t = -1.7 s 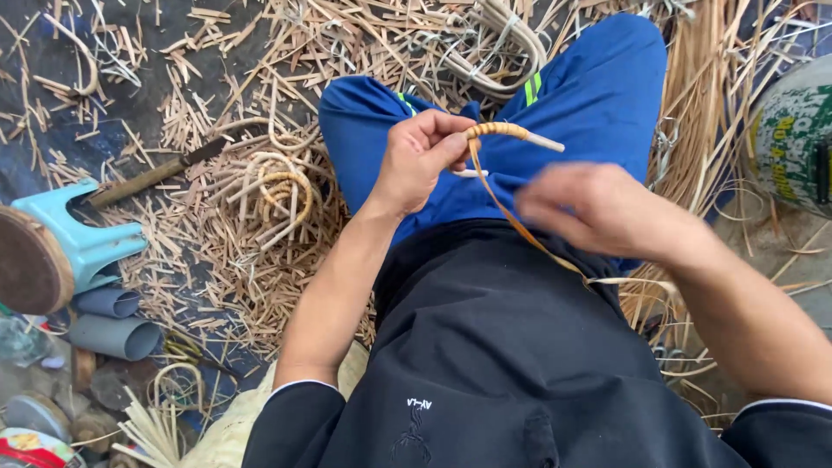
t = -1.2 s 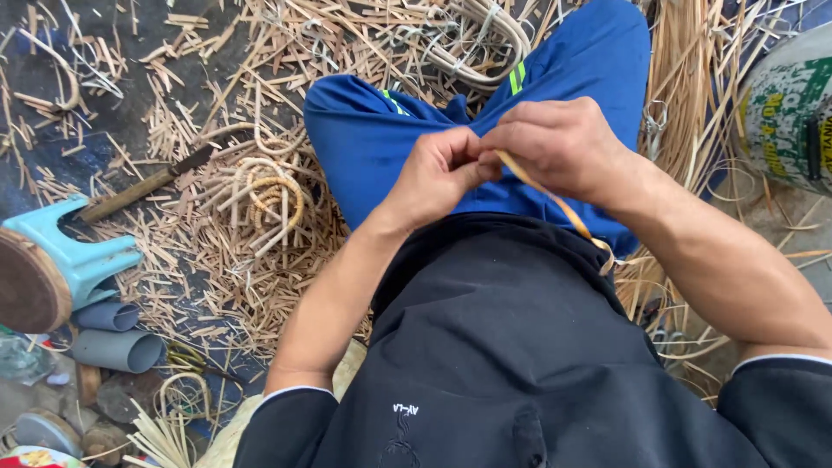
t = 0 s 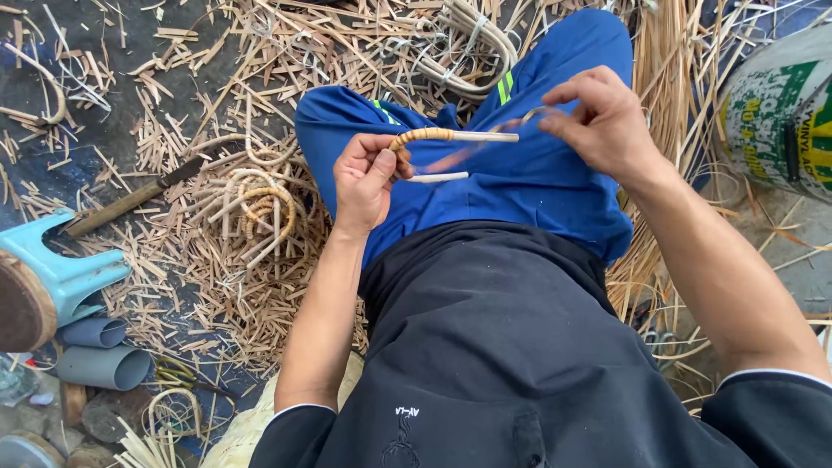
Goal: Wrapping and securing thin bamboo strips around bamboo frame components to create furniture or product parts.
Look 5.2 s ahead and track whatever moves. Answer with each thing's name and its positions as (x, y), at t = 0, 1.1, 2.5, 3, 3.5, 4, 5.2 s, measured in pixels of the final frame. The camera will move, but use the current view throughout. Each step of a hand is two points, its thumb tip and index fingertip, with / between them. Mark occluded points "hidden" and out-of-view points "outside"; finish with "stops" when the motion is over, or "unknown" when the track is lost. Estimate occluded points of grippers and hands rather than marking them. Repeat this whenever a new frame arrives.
U-shaped bamboo frame piece: (406, 140) (455, 150) (430, 131) (470, 130) (476, 154) (465, 143) (486, 169)
thin orange bamboo binding strip: (487, 138) (512, 211) (485, 196) (500, 229) (500, 186) (436, 101) (571, 163)
left hand: (392, 149)/(396, 141) (474, 163)/(476, 157) (411, 142)/(415, 135) (461, 137)/(464, 131) (477, 167)/(474, 163) (456, 152)/(459, 141) (469, 196)/(472, 174)
right hand: (544, 119)/(551, 99) (470, 154)/(476, 143) (565, 214)/(563, 209) (471, 176)/(460, 165) (468, 129)/(475, 119) (489, 118)/(501, 106) (485, 195)/(481, 186)

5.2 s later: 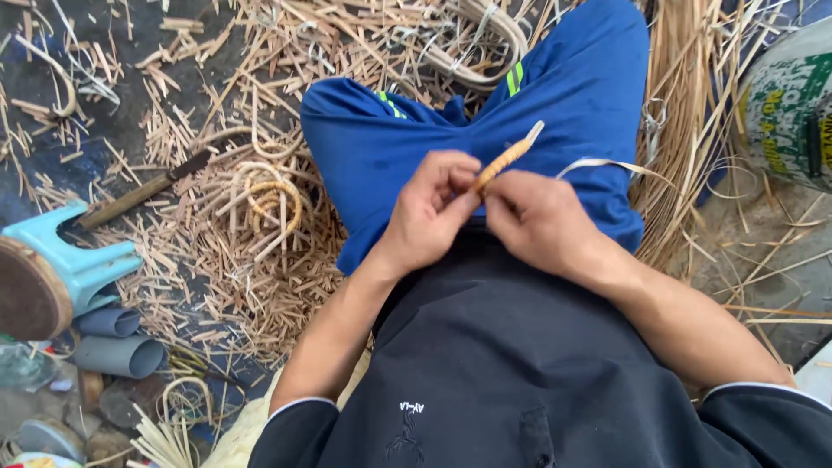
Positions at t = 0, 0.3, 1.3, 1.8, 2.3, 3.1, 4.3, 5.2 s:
U-shaped bamboo frame piece: (491, 172) (472, 203) (457, 162) (467, 186) (454, 160) (442, 164) (426, 165) (423, 169)
thin orange bamboo binding strip: (578, 165) (569, 191) (464, 203) (573, 161) (460, 188) (444, 183) (429, 187) (435, 201)
left hand: (474, 199)/(478, 177) (439, 254)/(450, 244) (435, 185)/(434, 168) (436, 191)/(448, 181) (430, 169)/(435, 155) (421, 170)/(427, 162) (409, 174)/(412, 161) (406, 179)/(410, 166)
right hand: (491, 198)/(487, 189) (459, 266)/(466, 256) (479, 217)/(469, 224) (478, 161)/(474, 160) (476, 229)/(473, 210) (469, 220)/(462, 201) (449, 237)/(438, 215) (457, 226)/(471, 248)

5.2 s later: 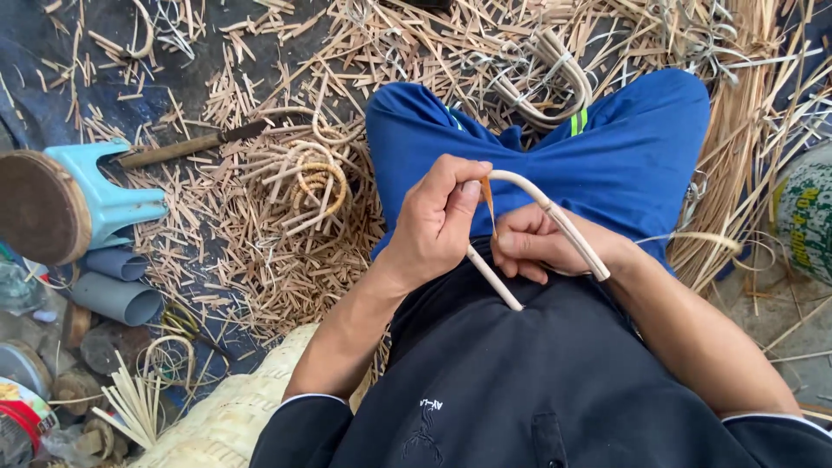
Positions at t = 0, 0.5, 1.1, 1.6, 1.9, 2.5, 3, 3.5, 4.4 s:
U-shaped bamboo frame piece: (494, 177) (480, 187) (490, 186) (479, 173) (486, 180) (486, 178) (488, 181) (478, 177) (470, 179)
thin orange bamboo binding strip: (491, 211) (481, 174) (493, 158) (483, 214) (493, 155) (482, 207) (613, 281) (475, 191) (466, 208)
left hand: (475, 183)/(483, 171) (472, 178)/(473, 168) (470, 186)/(480, 178) (463, 179)/(472, 165) (466, 184)/(475, 170) (461, 180)/(473, 167) (470, 188)/(475, 175) (461, 180)/(468, 170) (450, 178)/(459, 167)
right hand: (502, 239)/(509, 265) (498, 188)/(509, 173) (498, 149)/(495, 159) (502, 253)/(491, 233) (502, 152)/(497, 160) (490, 227)/(472, 229) (490, 172)/(490, 173) (490, 247)/(483, 215) (480, 241)/(469, 239)

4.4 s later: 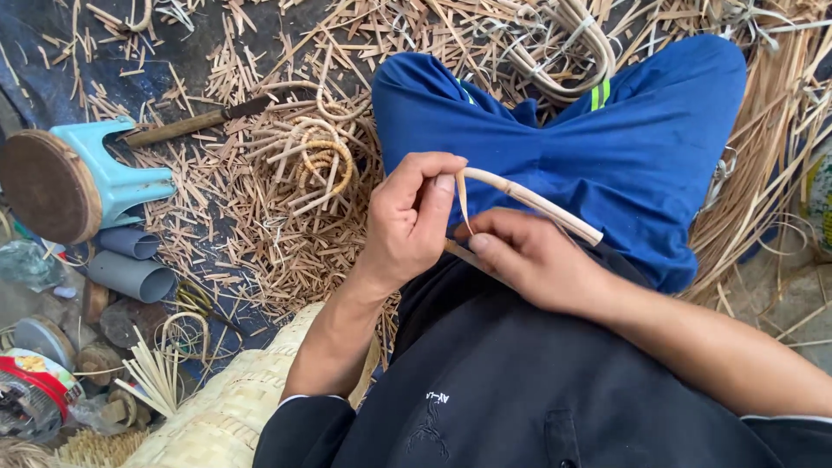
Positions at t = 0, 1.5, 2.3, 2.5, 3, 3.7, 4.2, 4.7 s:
U-shaped bamboo frame piece: (468, 175) (456, 172) (460, 175) (463, 178) (458, 198) (462, 195) (461, 184) (484, 185)
thin orange bamboo binding strip: (464, 205) (460, 200) (589, 162) (466, 201) (695, 187) (469, 167) (474, 205) (488, 203)
left hand: (447, 174)/(457, 163) (440, 170)/(449, 161) (445, 175)/(452, 165) (451, 176)/(459, 167) (458, 178)/(465, 170) (457, 191)/(459, 185) (454, 182)/(464, 172) (473, 183)/(485, 174)
right hand: (478, 238)/(468, 236) (476, 235)/(466, 238) (490, 221)/(469, 180) (480, 219)/(470, 222) (480, 212)/(494, 194) (478, 160)/(481, 146) (487, 225)/(480, 218) (501, 253)/(500, 231)

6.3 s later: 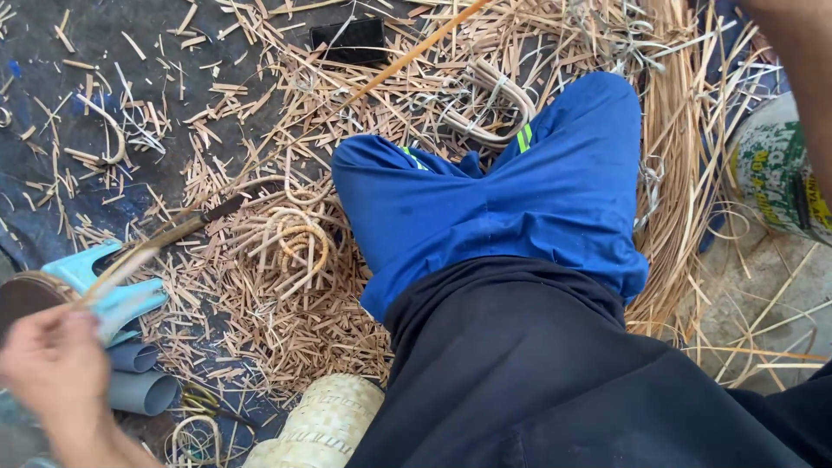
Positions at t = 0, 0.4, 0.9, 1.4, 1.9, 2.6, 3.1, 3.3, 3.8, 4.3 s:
U-shaped bamboo frame piece: (99, 291) (339, 243) (378, 234) (469, 236) (508, 234) (510, 238) (477, 221) (490, 221) (502, 203) (508, 208)
thin orange bamboo binding strip: (390, 72) (333, 67) (398, 114) (464, 162) (511, 153) (528, 164) (481, 208) (509, 216) (541, 227) (551, 232)
scissors with brass-coloured handles: hidden hidden (611, 215) (671, 212) (718, 266) (587, 220) (658, 192) (660, 174) stops
left hand: (79, 321)/(82, 318) (329, 236)/(334, 233) (344, 205)/(355, 209) (463, 223)/(465, 214) (504, 231)/(506, 226) (507, 236)/(506, 233) (471, 229)/(472, 220) (494, 229)/(495, 219) (534, 242)/(534, 225) (536, 245)/(544, 229)

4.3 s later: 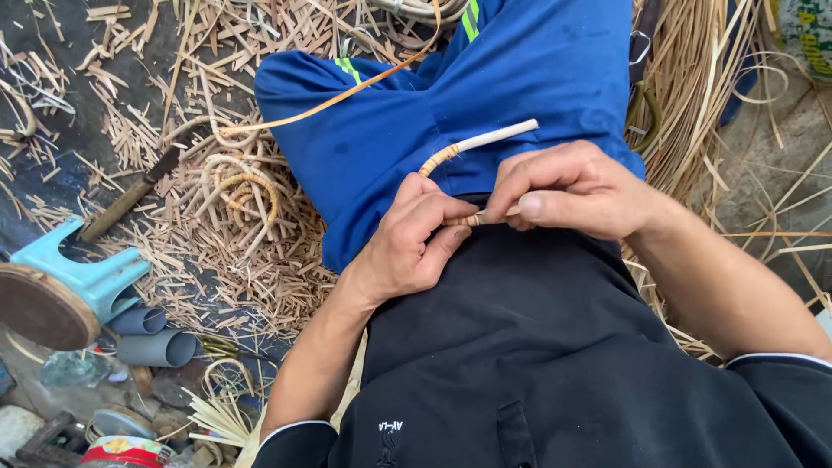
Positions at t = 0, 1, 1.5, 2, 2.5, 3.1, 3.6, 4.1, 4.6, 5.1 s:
U-shaped bamboo frame piece: (429, 192) (424, 183) (427, 176) (426, 176) (428, 174) (432, 174) (433, 173) (435, 172) (434, 171) (411, 188)
thin orange bamboo binding strip: (478, 217) (483, 202) (478, 195) (482, 198) (471, 192) (492, 193) (488, 192) (484, 191) (485, 189) (480, 180)
left hand: (469, 230)/(472, 212) (462, 218)/(469, 200) (462, 206)/(468, 185) (464, 205)/(468, 183) (461, 196)/(462, 181) (466, 204)/(467, 188) (467, 204)/(468, 184) (473, 200)/(472, 183) stops
right hand: (525, 210)/(498, 218) (514, 197)/(507, 208) (495, 187)/(504, 187) (486, 181)/(484, 178) (478, 216)/(481, 174) (504, 173)/(492, 179) (503, 186)/(498, 183) (497, 179)/(486, 173) (499, 192)/(487, 187) (494, 197)/(489, 182)

